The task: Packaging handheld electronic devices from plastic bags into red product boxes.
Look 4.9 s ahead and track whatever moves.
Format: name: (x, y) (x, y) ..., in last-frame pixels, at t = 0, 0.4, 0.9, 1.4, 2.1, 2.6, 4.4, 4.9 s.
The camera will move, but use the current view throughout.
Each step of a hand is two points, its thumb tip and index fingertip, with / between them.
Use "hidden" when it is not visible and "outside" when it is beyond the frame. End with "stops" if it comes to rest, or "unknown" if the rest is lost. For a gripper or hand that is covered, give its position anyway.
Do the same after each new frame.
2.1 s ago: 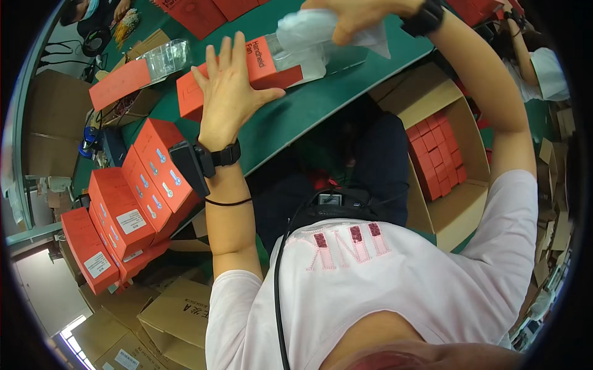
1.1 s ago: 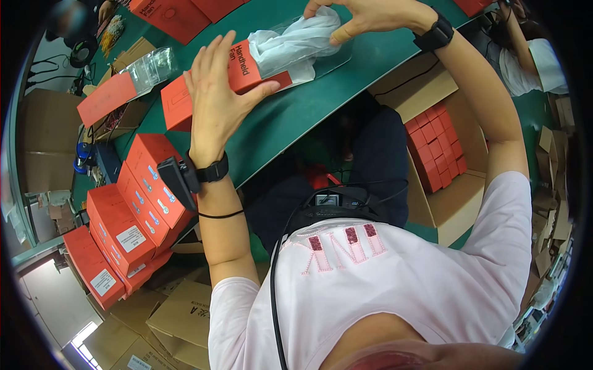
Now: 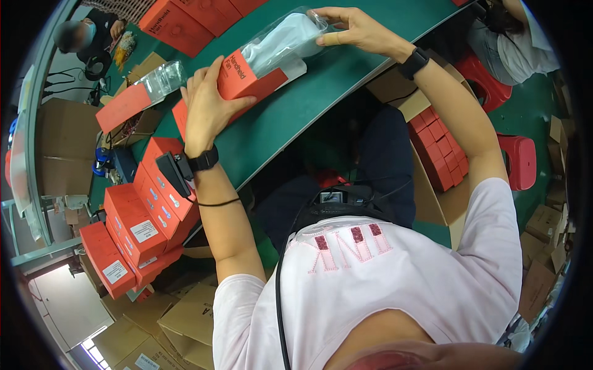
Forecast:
red handheld fan box: (232, 88) (276, 90) (248, 110) (249, 102) (230, 107) (228, 97) outside hidden
handheld fan in white bag: (283, 42) (241, 7) (192, 61) hidden hidden hidden hidden hidden
clear plastic tray: (289, 48) (272, 25) (198, 53) (214, 71) hidden hidden hidden hidden
left hand: (250, 100)/(218, 59) (291, 87)/(234, 33) (216, 84)/(149, 38) (221, 69)/(209, 42) (277, 95)/(185, 88) (288, 96)/(208, 83) (291, 160)/(287, 146) (277, 188)/(268, 176)
right hand: (317, 44)/(306, 10) outside (205, 104)/(156, 10) (201, 49)/(181, 1) (218, 92)/(190, 69) (229, 104)/(195, 88) outside (225, 38)/outside

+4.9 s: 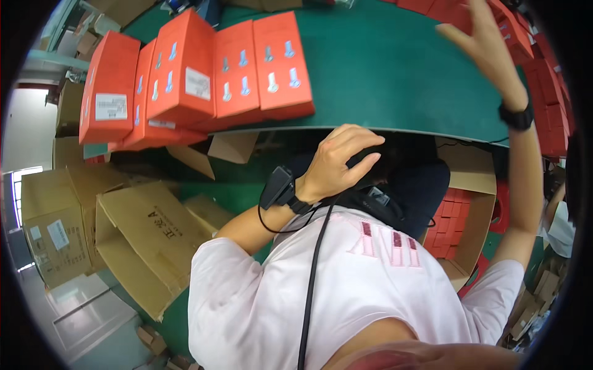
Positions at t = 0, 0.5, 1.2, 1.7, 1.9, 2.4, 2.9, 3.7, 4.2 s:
red handheld fan box: (282, 67) (311, 72) (393, 99) (398, 111) (397, 113) (366, 113) (374, 121) (378, 93) (371, 97)
left hand: (375, 157)/(379, 141) (303, 169)/(301, 150) (401, 134)/(439, 94) (412, 154)/(446, 115) (407, 155)/(448, 124) (369, 152)/(420, 128) (386, 162)/(429, 140) (387, 134)/(421, 71) (381, 137)/(421, 82)
right hand: (442, 27)/outside (314, 137)/(315, 91) (452, 123)/(450, 106) (436, 134)/(430, 113) (428, 144)/(424, 118) (396, 152)/(394, 134) (412, 163)/(417, 135) (428, 147)/(426, 115) (409, 121)/(408, 113)

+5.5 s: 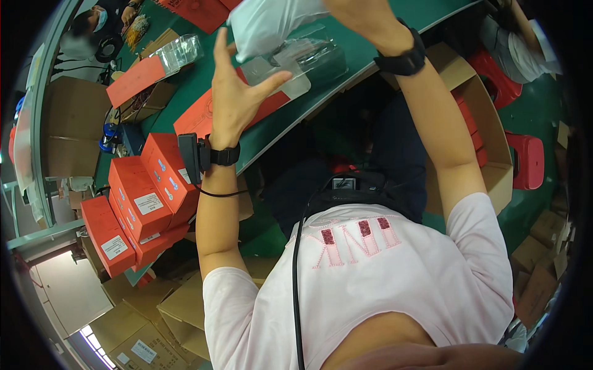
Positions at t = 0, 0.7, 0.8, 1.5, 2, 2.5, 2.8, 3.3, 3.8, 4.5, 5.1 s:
gray handheld fan: (273, 23) (275, 69) (258, 79) (282, 114) (329, 113) (320, 120) (321, 120) (320, 121) (320, 54) (343, 64) (428, 90)
white plastic bag: (271, 23) (277, 65) (256, 77) (277, 111) (298, 91) (278, 86) (278, 85) (275, 87) (305, 43) (338, 62) (433, 80)
left hand: (288, 73)/(224, 28) (197, 90)/(216, 69) (179, 97)/(202, 74) (208, 83)/(209, 68) (225, 75)/(270, 50) (233, 63)/(262, 50) (229, 66)/(254, 52) (228, 71)/(245, 56) (385, 99)/(361, 76) (310, 38)/(342, 33) (411, 145)/(402, 114)
right hand: outside (365, 77)/(368, 59) (341, 100)/(323, 82) (324, 162)/(312, 150) (344, 141)/(327, 108) (339, 137)/(318, 116) (342, 143)/(321, 114) (344, 148)/(323, 115) (398, 74)/(366, 69) (386, 50)/(392, 38) (405, 114)/(381, 110)

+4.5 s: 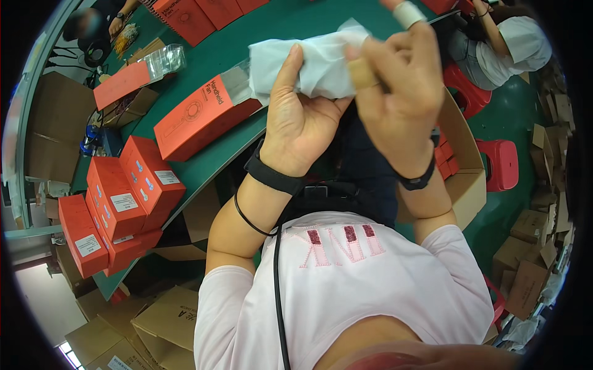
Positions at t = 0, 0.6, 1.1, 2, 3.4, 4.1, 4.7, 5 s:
red handheld fan box: (204, 118) (204, 118) (204, 118) (204, 118) (202, 90) (242, 81) (243, 86) (234, 79)
gray handheld fan: (310, 67) (388, 88) (345, 150) (282, 55) (227, 47) (211, 52) (224, 55) (211, 49)
white plastic bag: (306, 65) (392, 79) (349, 152) (281, 59) (224, 45) (199, 67) (213, 67) (201, 60)
clear plastic tray: (237, 81) (237, 81) (237, 81) (237, 81) (221, 44) (208, 33) (226, 42) (212, 37)
left hand: (283, 46)/(312, 44) (374, 138)/(365, 111) (315, 138)/(316, 116) (240, 127)/(208, 74) (223, 108)/(178, 70) (268, 81)/(179, 35) (267, 93)/(213, 40) (247, 86)/(208, 40)
right hand: (345, 50)/(351, 40) (367, 111)/(345, 110) (330, 161)/(313, 136) (277, 5)/outside (286, 30)/(264, 12) outside (267, 41)/(266, 40) (258, 28)/(254, 34)

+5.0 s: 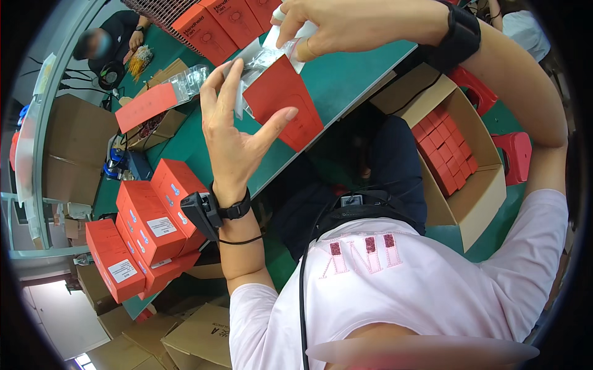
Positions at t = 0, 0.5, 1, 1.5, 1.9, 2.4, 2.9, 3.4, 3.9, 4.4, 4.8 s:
red handheld fan box: (283, 102) (293, 107) (290, 107) (291, 108) (284, 115) (234, 113) (241, 121) (245, 118) (264, 109) (263, 121) (260, 127)
gray handheld fan: (255, 72) (256, 84) (256, 93) (262, 83) (253, 87) (192, 64) (201, 83) (210, 90) (208, 87) (212, 96) (233, 115)
white plastic bag: (246, 83) (250, 92) (249, 103) (253, 89) (242, 93) (182, 71) (196, 90) (202, 94) (201, 98) (201, 105) (227, 122)
clear plastic tray: (264, 61) (266, 73) (264, 81) (269, 74) (264, 73) (204, 52) (213, 75) (217, 79) (219, 71) (225, 79) (244, 99)
left hand: (290, 107)/(247, 62) (270, 109)/(251, 65) (264, 122)/(239, 91) (277, 101)/(245, 93) (272, 94)/(249, 77) (192, 75)/(180, 55) (210, 89)/(199, 71) (229, 108)/(209, 67) (233, 98)/(180, 61) (219, 115)/(182, 65) (207, 142)/(178, 114)
right hand: (306, 53)/(297, 57) (275, 48)/(288, 48) (262, 46)/(276, 43) (276, 57)/(290, 46) (281, 54)/(278, 50) (242, 17)/(252, 3) (237, 63)/(250, 53) (226, 58)/(227, 65) (211, 30)/(238, 46) (247, 58)/(257, 58) (269, 76)/(264, 62)

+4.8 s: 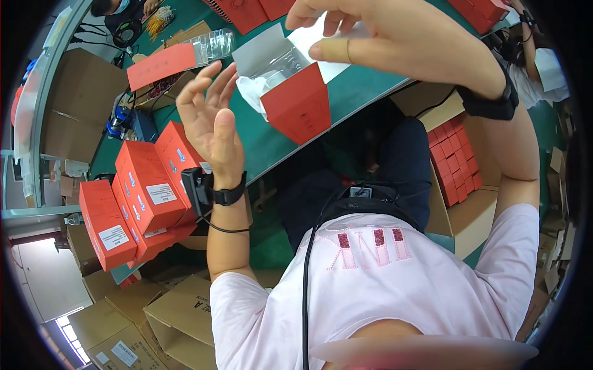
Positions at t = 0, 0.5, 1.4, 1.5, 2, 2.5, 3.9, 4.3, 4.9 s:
red handheld fan box: (295, 102) (298, 106) (294, 91) (296, 94) (290, 97) (289, 86) hidden hidden hidden
white plastic bag: (254, 91) (268, 88) hidden hidden hidden hidden hidden hidden hidden
red handheld fan box: (150, 185) (150, 185) (150, 185) (150, 185) (150, 185) (150, 185) (150, 185) (157, 183) (276, 91)
left hand: (228, 109)/(199, 74) (293, 118)/(265, 94) (324, 108)/(282, 73) (329, 109)/(288, 76) (339, 117)/(261, 79) (335, 128)/(259, 99) (316, 135)/(308, 128) (281, 198)/(272, 197) (283, 227)/(203, 222)
right hand: (317, 50)/(309, 35) (327, 91)/(331, 76) (316, 44)/outside (299, 75)/(291, 38) (301, 107)/(270, 85) (294, 132)/(272, 71) (249, 74)/(210, 18) (174, 216)/(138, 213) (305, 128)/(313, 59)

